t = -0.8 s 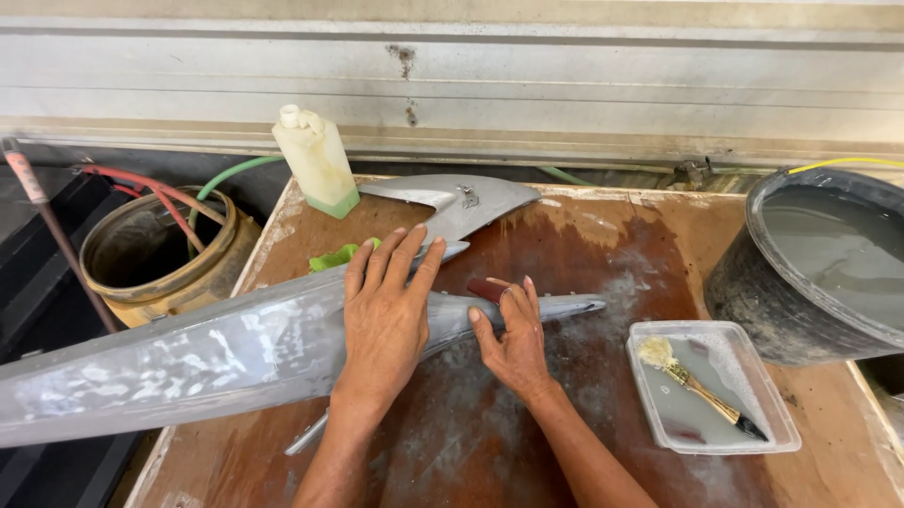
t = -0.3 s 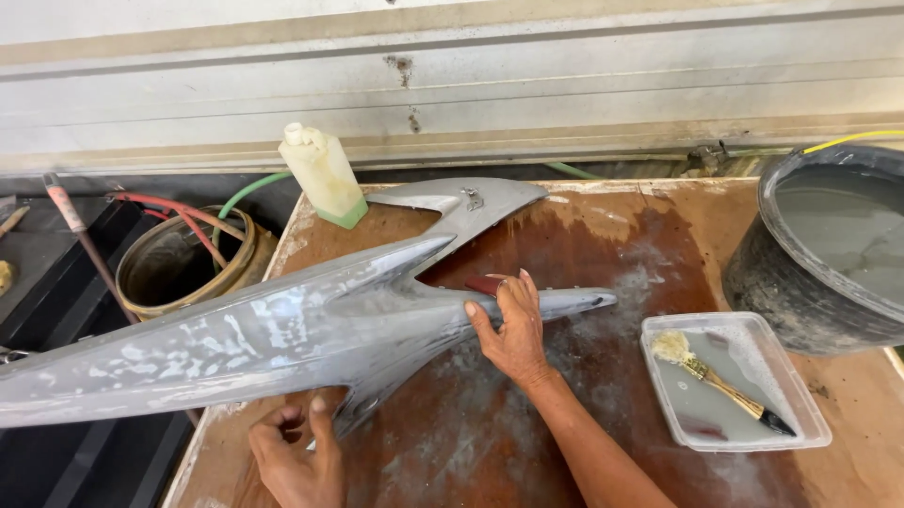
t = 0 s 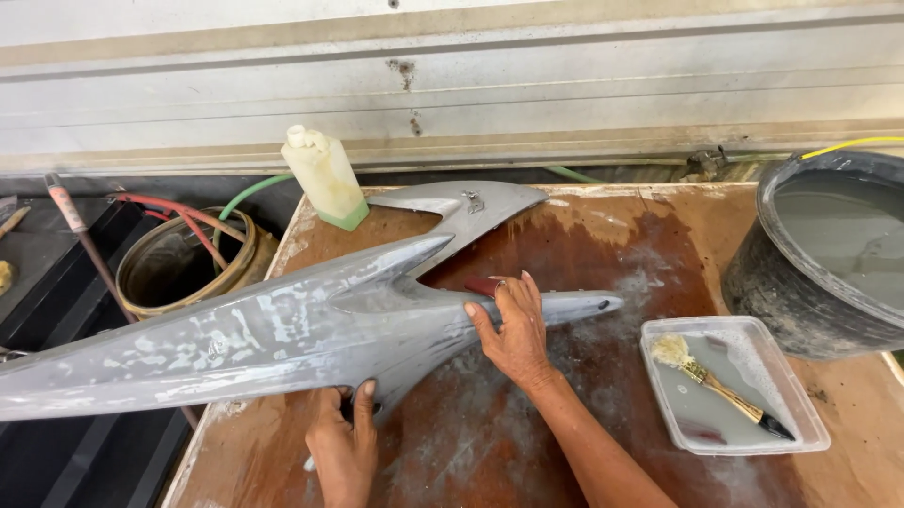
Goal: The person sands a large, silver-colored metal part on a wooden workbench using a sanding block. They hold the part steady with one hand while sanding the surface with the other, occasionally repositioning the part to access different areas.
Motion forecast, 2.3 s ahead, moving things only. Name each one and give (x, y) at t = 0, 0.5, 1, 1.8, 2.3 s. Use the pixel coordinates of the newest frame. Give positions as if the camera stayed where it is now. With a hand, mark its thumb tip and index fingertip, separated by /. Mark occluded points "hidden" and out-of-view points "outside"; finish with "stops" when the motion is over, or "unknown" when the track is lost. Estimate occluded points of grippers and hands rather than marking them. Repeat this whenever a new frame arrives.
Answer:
large silver fairing panel: (318, 336) (331, 350) (365, 373) (363, 372) (356, 378)
dark red sanding block: (484, 286) (477, 298) (475, 300) (458, 344) (480, 328)
left hand: (368, 386)/(354, 402) (381, 403)/(364, 416) (360, 376)/(359, 370) (425, 356)/(419, 329) (416, 360)/(419, 341)
right hand: (469, 305)/(480, 291) (465, 316)/(487, 315) (466, 319)/(483, 313) (456, 369)/(464, 377) (464, 356)/(486, 368)

